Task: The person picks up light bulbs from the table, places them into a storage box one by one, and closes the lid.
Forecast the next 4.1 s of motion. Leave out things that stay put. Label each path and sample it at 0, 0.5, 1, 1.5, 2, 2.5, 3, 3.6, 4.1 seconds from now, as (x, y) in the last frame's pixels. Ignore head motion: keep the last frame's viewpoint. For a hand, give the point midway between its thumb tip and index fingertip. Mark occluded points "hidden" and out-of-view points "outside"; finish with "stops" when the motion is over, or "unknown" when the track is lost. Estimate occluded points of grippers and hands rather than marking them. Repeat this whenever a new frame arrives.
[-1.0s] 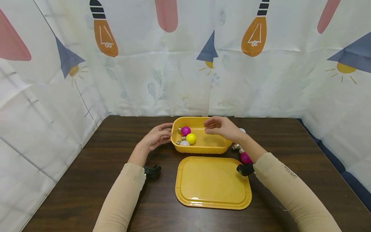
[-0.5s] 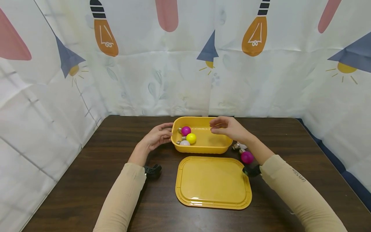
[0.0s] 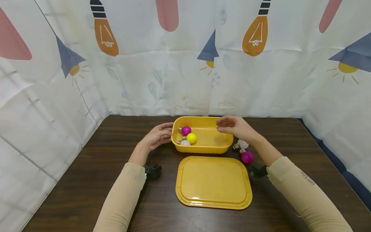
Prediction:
right hand: (213, 126) (219, 126) (225, 126) (233, 125) (238, 124) (241, 125) (243, 125) (240, 128) (238, 129)

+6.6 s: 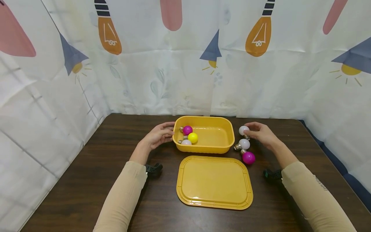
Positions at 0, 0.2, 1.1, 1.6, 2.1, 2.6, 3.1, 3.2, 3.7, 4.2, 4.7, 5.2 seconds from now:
white light bulb: (244, 131) (245, 131) (246, 129) (245, 127) (244, 125) (241, 122) (238, 121) (237, 121) (234, 120) (229, 121) (223, 121) (219, 123)
right hand: (240, 129) (241, 128) (243, 126) (241, 124) (239, 122) (237, 119) (235, 118) (234, 118) (230, 118) (225, 118) (218, 119) (214, 120)

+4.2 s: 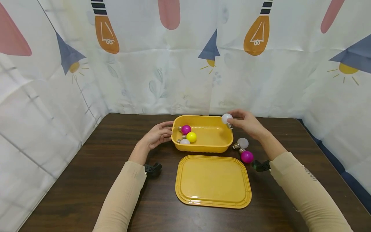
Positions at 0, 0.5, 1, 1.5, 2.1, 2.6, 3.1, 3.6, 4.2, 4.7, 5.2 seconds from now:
white light bulb: (227, 120) (221, 121) (217, 122) (214, 122) (210, 124) (207, 124) (204, 125) (201, 126) (199, 126) stops
right hand: (223, 118) (216, 119) (212, 119) (208, 120) (205, 121) (201, 122) (198, 123) (196, 123) (194, 124) (192, 124) (191, 126)

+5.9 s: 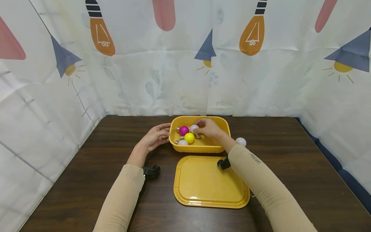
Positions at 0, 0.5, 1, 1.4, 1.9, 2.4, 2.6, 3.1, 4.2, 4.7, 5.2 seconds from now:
right hand: (188, 128) (188, 128) (191, 126) (194, 125) (196, 124) (199, 123) (201, 122) (208, 122) (220, 121) (226, 122) (233, 122)

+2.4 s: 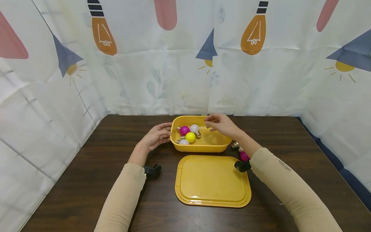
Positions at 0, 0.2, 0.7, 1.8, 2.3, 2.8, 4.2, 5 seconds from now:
right hand: (200, 122) (202, 121) (210, 121) (222, 121) (227, 121) (234, 121) (241, 132) (238, 137)

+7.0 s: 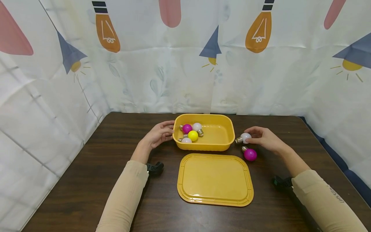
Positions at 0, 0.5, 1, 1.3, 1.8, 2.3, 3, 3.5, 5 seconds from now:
white light bulb: (244, 139) (245, 137) (247, 135) (247, 134) (248, 132) (249, 130) (248, 127) (246, 127) (238, 126)
right hand: (241, 137) (242, 135) (243, 133) (245, 132) (246, 130) (247, 128) (246, 125) (243, 125) (235, 124)

